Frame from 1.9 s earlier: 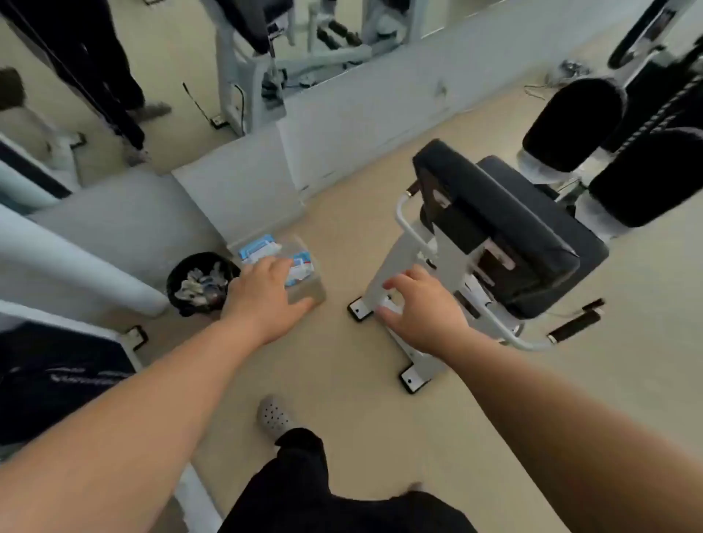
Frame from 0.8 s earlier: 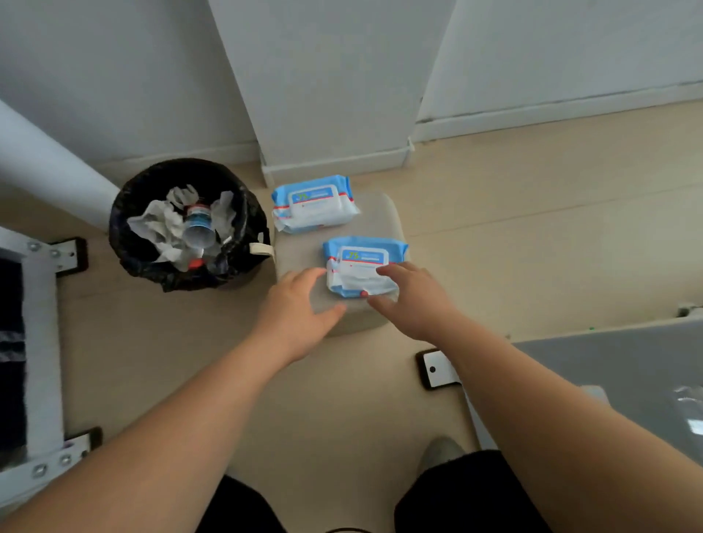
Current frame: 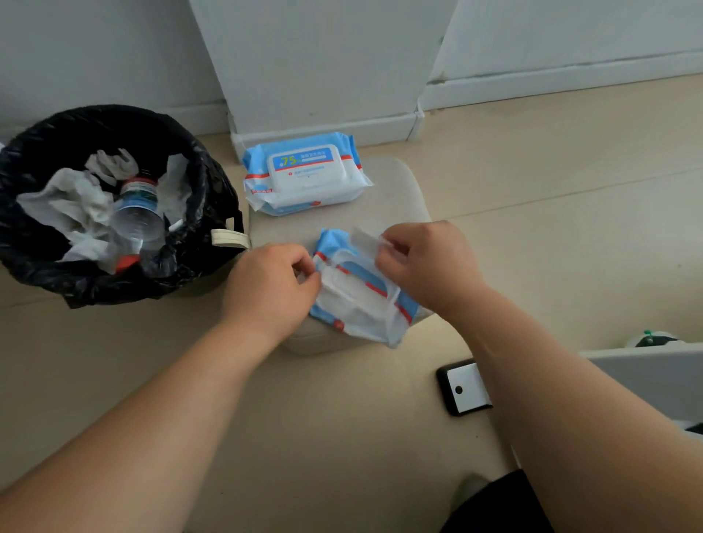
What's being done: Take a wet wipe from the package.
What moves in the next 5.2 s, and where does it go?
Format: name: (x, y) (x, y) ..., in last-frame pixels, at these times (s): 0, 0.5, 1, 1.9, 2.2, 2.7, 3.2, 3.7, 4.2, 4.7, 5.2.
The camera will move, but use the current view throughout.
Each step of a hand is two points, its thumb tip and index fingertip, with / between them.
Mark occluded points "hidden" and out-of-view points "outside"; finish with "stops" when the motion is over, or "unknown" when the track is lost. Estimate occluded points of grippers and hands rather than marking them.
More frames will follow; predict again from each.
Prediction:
blue and white wet wipe pack: (360, 289) (355, 286) (340, 270) (340, 269) (336, 272) (343, 266) (339, 264) (344, 263) (333, 262) (339, 256) (349, 269)
white wet wipe: hidden hidden hidden hidden hidden (353, 248) (352, 234) (414, 189) (401, 286) (387, 273) (369, 299)
left hand: (317, 273)/(311, 277) (321, 272)/(297, 285) (317, 271)/(296, 279) (308, 274)/(295, 279) (308, 276)/(296, 280) (306, 273)/(293, 276) (303, 273)/(288, 277) (303, 271)/(288, 274) (287, 246)/(300, 220) (328, 263)/(347, 251) (338, 283)/(318, 302)
right hand: (381, 251)/(389, 261) (368, 237)/(358, 228) (345, 255)/(341, 258) (350, 259)/(350, 249) (345, 260)/(345, 262) (368, 232)/(367, 240) (358, 222)/(360, 230) (449, 156)/(426, 153) (369, 251)/(366, 269) (377, 230)/(380, 242) (366, 293)/(371, 214)

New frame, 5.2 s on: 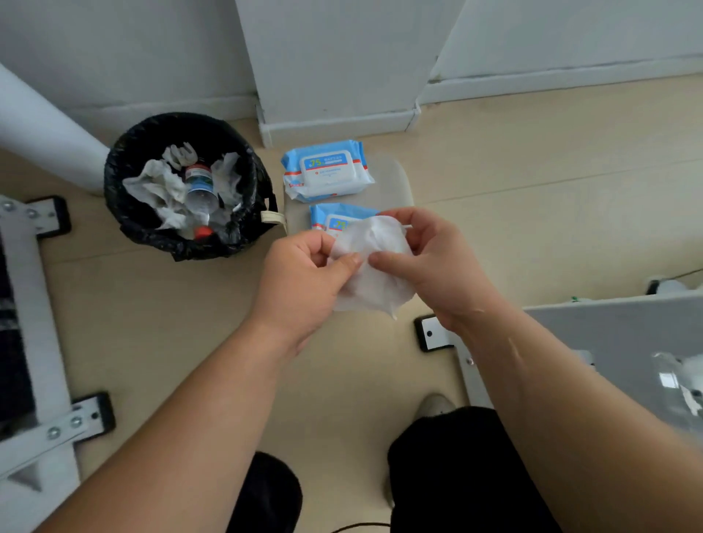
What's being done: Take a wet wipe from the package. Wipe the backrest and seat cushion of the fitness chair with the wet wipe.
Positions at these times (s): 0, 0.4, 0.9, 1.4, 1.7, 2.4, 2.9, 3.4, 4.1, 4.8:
white wet wipe: (371, 264) outside hidden hidden hidden hidden hidden hidden hidden hidden
right hand: (370, 261)/(374, 224) (559, 434)/(514, 411) unknown

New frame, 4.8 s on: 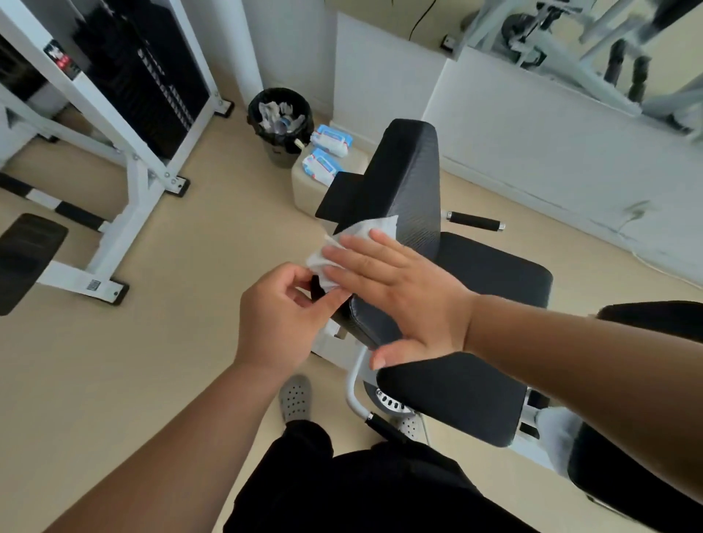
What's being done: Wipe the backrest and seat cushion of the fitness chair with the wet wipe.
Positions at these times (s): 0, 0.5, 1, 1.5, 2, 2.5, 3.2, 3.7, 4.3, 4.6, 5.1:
white wet wipe: (351, 248) (343, 256) (364, 196) (376, 181) (410, 137) (445, 199) (439, 167) (445, 175) (429, 197) (385, 314) (392, 308)
left hand: (348, 288)/(324, 287) (306, 328)/(315, 297) (286, 336)/(306, 305) (308, 279)/(315, 260) (385, 174)/(377, 156) (417, 158)/(398, 127) (413, 154)/(397, 128) (414, 134)/(410, 127) (360, 247)/(359, 219) stops
right hand: (357, 347)/(330, 262) (336, 356)/(325, 264) (327, 254)/(345, 196) (348, 223)/(354, 184) (391, 168)/(401, 128) (423, 209)/(437, 197) (411, 199)/(425, 168) (422, 185)/(433, 168) (403, 210)/(419, 187) (341, 362)/(373, 310) (351, 349)/(381, 301)

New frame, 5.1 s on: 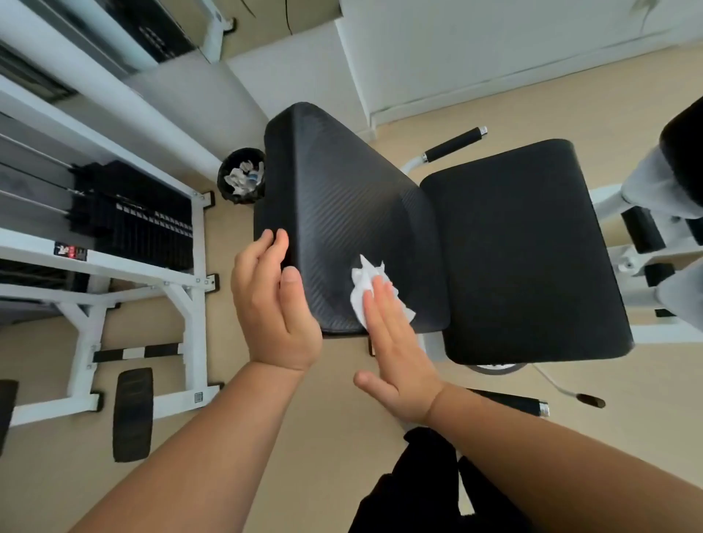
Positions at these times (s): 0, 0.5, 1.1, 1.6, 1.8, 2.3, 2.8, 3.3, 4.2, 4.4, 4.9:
white wet wipe: (377, 293) (384, 296) (365, 269) (340, 230) (398, 300) (342, 338) (364, 331) (392, 338) (423, 339) (448, 326) (455, 327)
left hand: (283, 264)/(283, 234) (323, 217)/(285, 182) (302, 229)/(283, 190) (294, 229)/(285, 197) (296, 229)/(287, 195) (253, 286)/(293, 259) (266, 363)/(292, 300) (296, 374)/(294, 299) (354, 360)/(382, 321) (350, 358)/(376, 316) (351, 355)/(374, 315)
right hand: (351, 359)/(369, 292) (365, 363)/(376, 296) (357, 327)/(359, 269) (325, 297)/(330, 236) (374, 357)/(388, 301) (283, 401)/(340, 333) (288, 347)/(366, 329) (352, 331)/(410, 331) (390, 325)/(433, 333) (436, 321)/(452, 321) (447, 318)/(461, 320)

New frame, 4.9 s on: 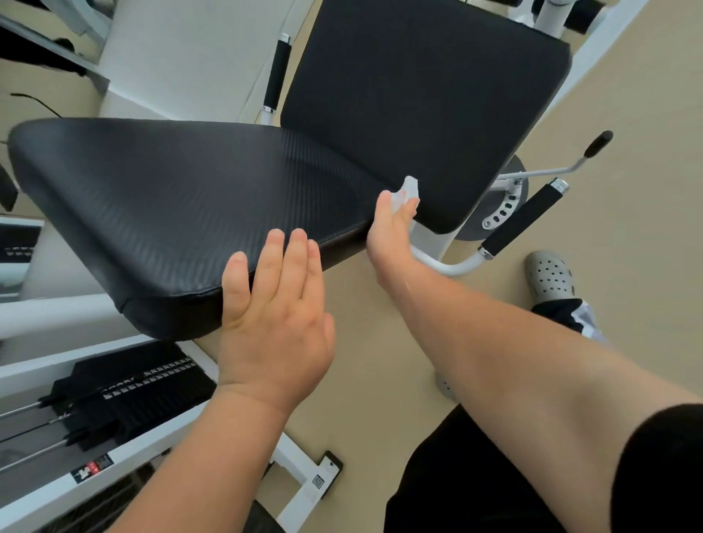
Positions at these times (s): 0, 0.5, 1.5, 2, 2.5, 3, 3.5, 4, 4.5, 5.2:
white wet wipe: (404, 194) (319, 174) (222, 136) (244, 121) (281, 119) (299, 136) (180, 98) (182, 102) (267, 135) (380, 66)
left hand: (301, 298)/(290, 243) (262, 224)/(236, 199) (198, 193)/(180, 194) (193, 194)/(185, 197) (192, 193)/(189, 197) (174, 198)/(185, 201) (175, 198)/(186, 202) (184, 196)/(191, 202) (169, 187)/(183, 198) (424, 176)/(418, 181)
right hand: (384, 191)/(407, 187) (316, 201)/(315, 188) (220, 181)/(228, 151) (216, 136)/(247, 141) (237, 123)/(272, 133) (270, 129)/(292, 146) (165, 139)/(187, 127) (167, 135)/(196, 129) (264, 165)/(270, 170) (408, 56)/(378, 58)

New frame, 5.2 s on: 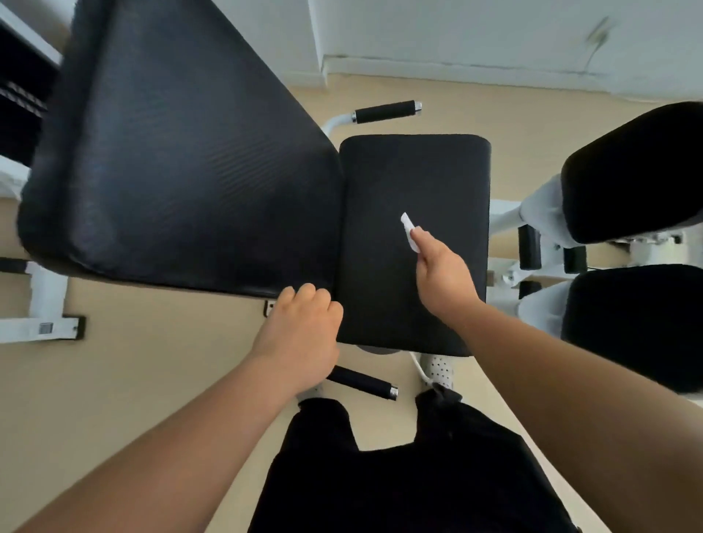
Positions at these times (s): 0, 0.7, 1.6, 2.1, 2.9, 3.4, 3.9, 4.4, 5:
white wet wipe: (410, 232) (406, 278) (359, 294) (383, 296) (344, 318) (340, 318) (382, 241) (383, 184) (383, 170)
left hand: (333, 329)/(330, 324) (361, 369)/(353, 334) (352, 386)/(332, 335) (348, 382)/(332, 335) (326, 380)/(319, 339) (327, 387)/(320, 348) (354, 349)/(356, 336) (372, 305)/(361, 280) (368, 308)/(363, 301)
right hand: (424, 254)/(416, 225) (392, 325)/(398, 275) (340, 340)/(351, 294) (385, 304)/(376, 280) (347, 344)/(332, 313) (336, 340)/(325, 308) (370, 264)/(374, 229) (375, 204)/(373, 171) (374, 190)/(373, 157)

